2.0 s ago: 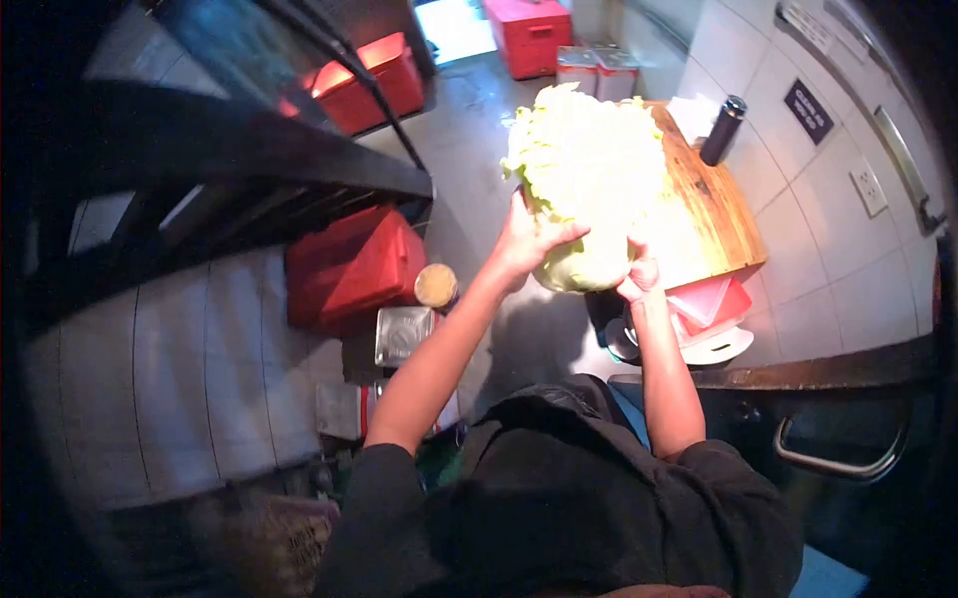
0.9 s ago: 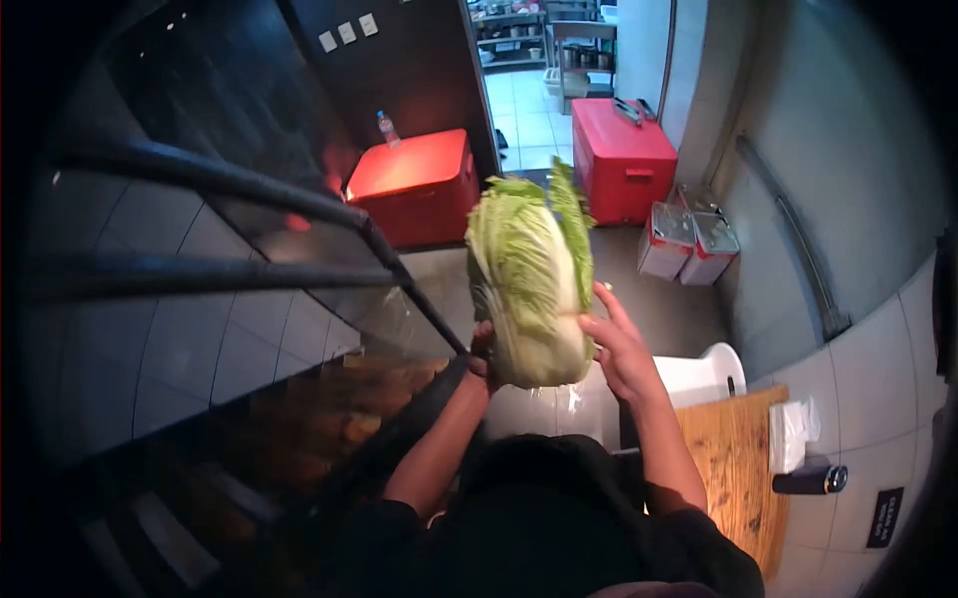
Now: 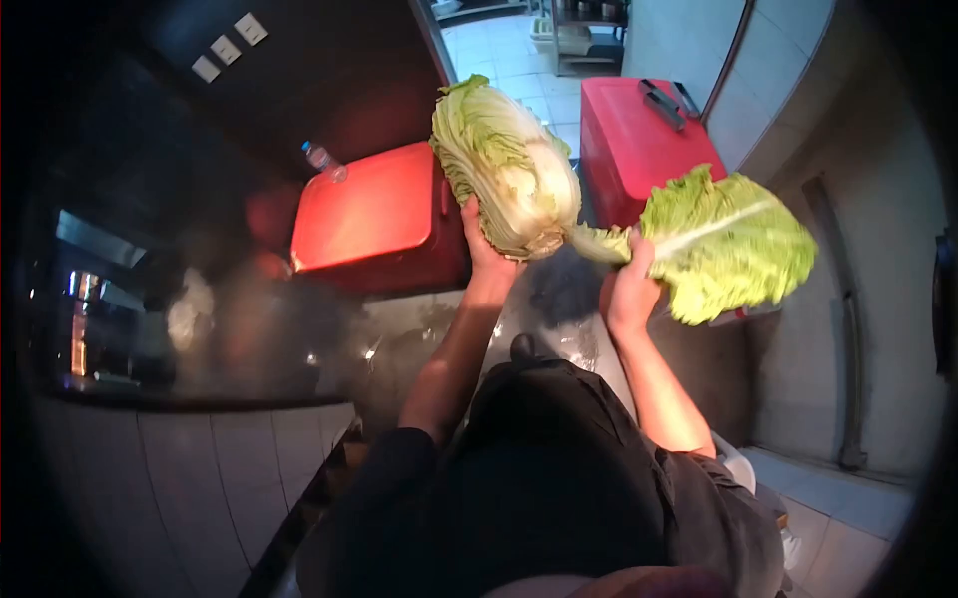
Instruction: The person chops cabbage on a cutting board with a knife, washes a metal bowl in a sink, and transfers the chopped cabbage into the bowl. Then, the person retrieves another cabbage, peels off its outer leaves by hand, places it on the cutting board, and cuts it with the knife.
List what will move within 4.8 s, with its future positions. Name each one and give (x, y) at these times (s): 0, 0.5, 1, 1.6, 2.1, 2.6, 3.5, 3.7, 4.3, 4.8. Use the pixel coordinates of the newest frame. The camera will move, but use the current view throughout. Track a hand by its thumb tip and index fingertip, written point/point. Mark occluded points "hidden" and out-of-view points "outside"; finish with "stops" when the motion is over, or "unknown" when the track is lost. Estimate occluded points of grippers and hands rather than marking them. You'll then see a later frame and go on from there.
napa cabbage head: (506, 169) (571, 43) (521, 4) outside outside outside outside outside outside outside
bunch of outer cabbage leaves: (716, 242) (677, 39) outside outside outside outside outside outside outside outside
left hand: (468, 195)/(507, 172) (542, 48)/(569, 47) (498, 9)/outside outside outside outside outside outside outside outside
right hand: (632, 236)/(630, 227) (654, 67)/(653, 65) (564, 10)/(568, 9) outside outside outside outside outside outside outside

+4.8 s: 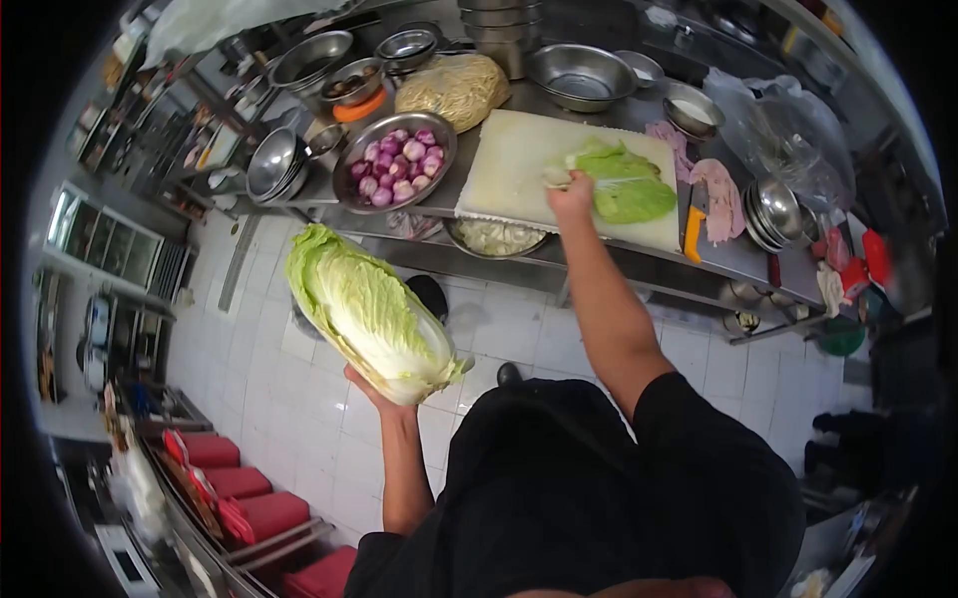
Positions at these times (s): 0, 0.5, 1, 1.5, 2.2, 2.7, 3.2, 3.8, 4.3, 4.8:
napa cabbage head: (371, 314) (409, 229) (478, 141) (497, 108) (369, 179) (284, 263) (269, 363) (294, 461) (292, 399) (453, 157)
bunch of outer cabbage leaves: (617, 182) (557, 130) (557, 130) (557, 130) (557, 130) (576, 171) (629, 158) (309, 121) (342, 291) (342, 291)
left hand: (340, 363)/(364, 322) (374, 261)/(400, 244) (480, 172)/(493, 157) (506, 159)/(511, 143) (339, 206)/(362, 178) (266, 296)/(283, 266) (261, 394)/(271, 362) (293, 495)/(301, 468) (290, 433)/(304, 410) (428, 186)/(388, 161)
right hand: (572, 165)/(564, 156) (534, 163)/(521, 198) (515, 178)/(547, 127) (542, 170)/(549, 133) (502, 161)/(516, 129) (566, 144)/(641, 158) (618, 152)/(636, 153) (264, 154)/(268, 122) (335, 335)/(350, 341) (502, 177)/(474, 171)

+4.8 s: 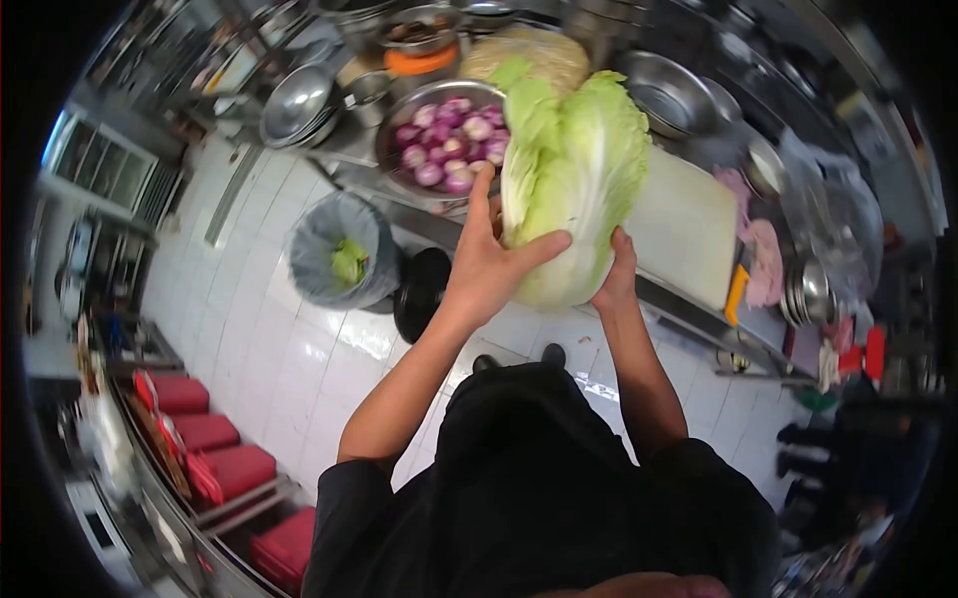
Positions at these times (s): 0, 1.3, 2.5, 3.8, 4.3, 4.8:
napa cabbage head: (576, 191) (703, 215) (731, 201) (608, 180) (617, 197) (656, 206)
single cabbage leaf: (524, 149) (736, 223) (357, 288) hidden hidden hidden
left hand: (566, 239)/(496, 170) (742, 259)/(728, 209) (368, 291)/(358, 286) (626, 172)/(629, 182) (654, 188)/(643, 185) (688, 190)/(692, 136)
right hand: (618, 228)/(577, 201) (737, 248)/(711, 219) (749, 229)/(724, 203) (699, 233)/(707, 227) (721, 229)/(720, 224) (753, 232)/(752, 230)

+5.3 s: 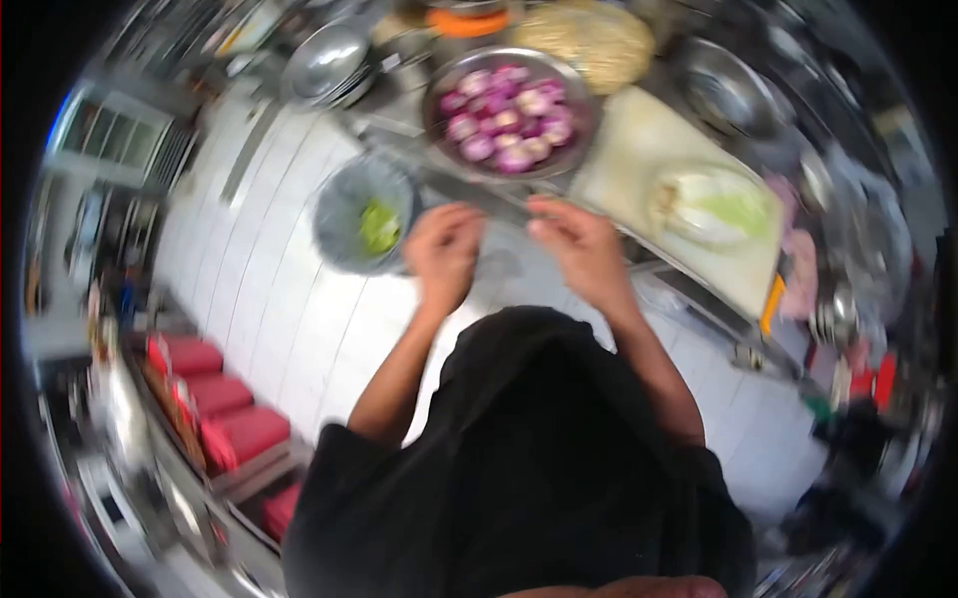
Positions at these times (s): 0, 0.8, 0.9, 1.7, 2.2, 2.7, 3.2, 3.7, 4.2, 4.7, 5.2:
knife with orange handle: (777, 287) (777, 287) (777, 287) (785, 277) (787, 312) (804, 328) (814, 340) (817, 320) (789, 299) (770, 415) (804, 300)
left hand: (474, 221)/(472, 214) (691, 265)/(743, 202) (692, 248)/(746, 183) (716, 246)/(764, 186) (710, 231)/(758, 196) (730, 240)/(766, 207) (773, 315)/(786, 300) (795, 291)/(795, 285) (792, 317)/(792, 312) (793, 307)/(801, 298) (713, 233)/(755, 172)
right hand: (535, 227)/(531, 214) (756, 354)/(772, 332) (771, 357)/(785, 335) (768, 300)/(782, 288) (776, 337)/(783, 333) (769, 371)/(781, 367) (776, 380)/(786, 382) (795, 354)/(802, 357) (765, 347)/(775, 344) (749, 441)/(761, 444) (794, 366)/(805, 355)

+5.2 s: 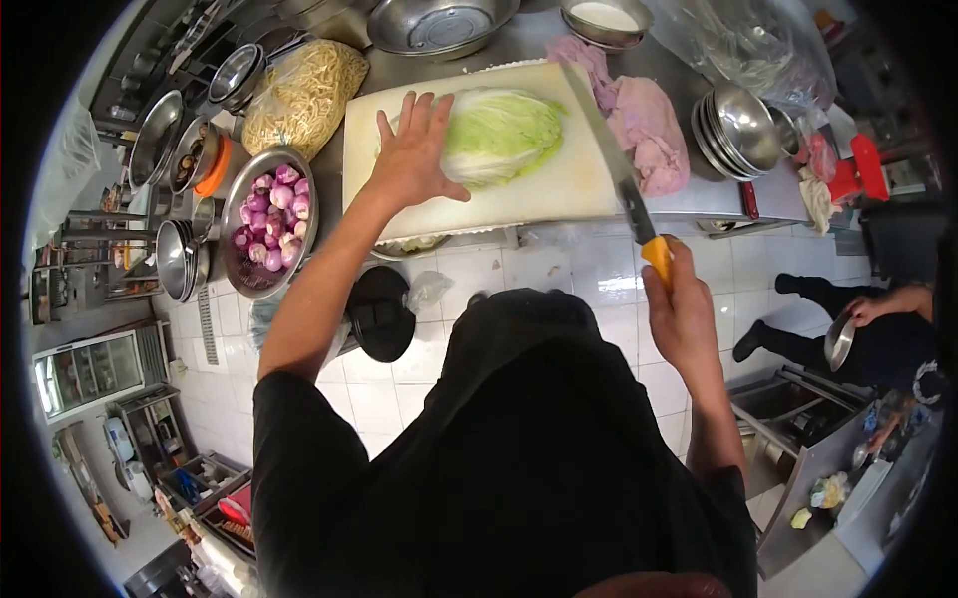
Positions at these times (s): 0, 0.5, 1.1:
knife with orange handle: (620, 172) (558, 178) (552, 185)
right hand: (651, 269)/(664, 242) (578, 254)/(602, 246) (554, 221)/(575, 214)

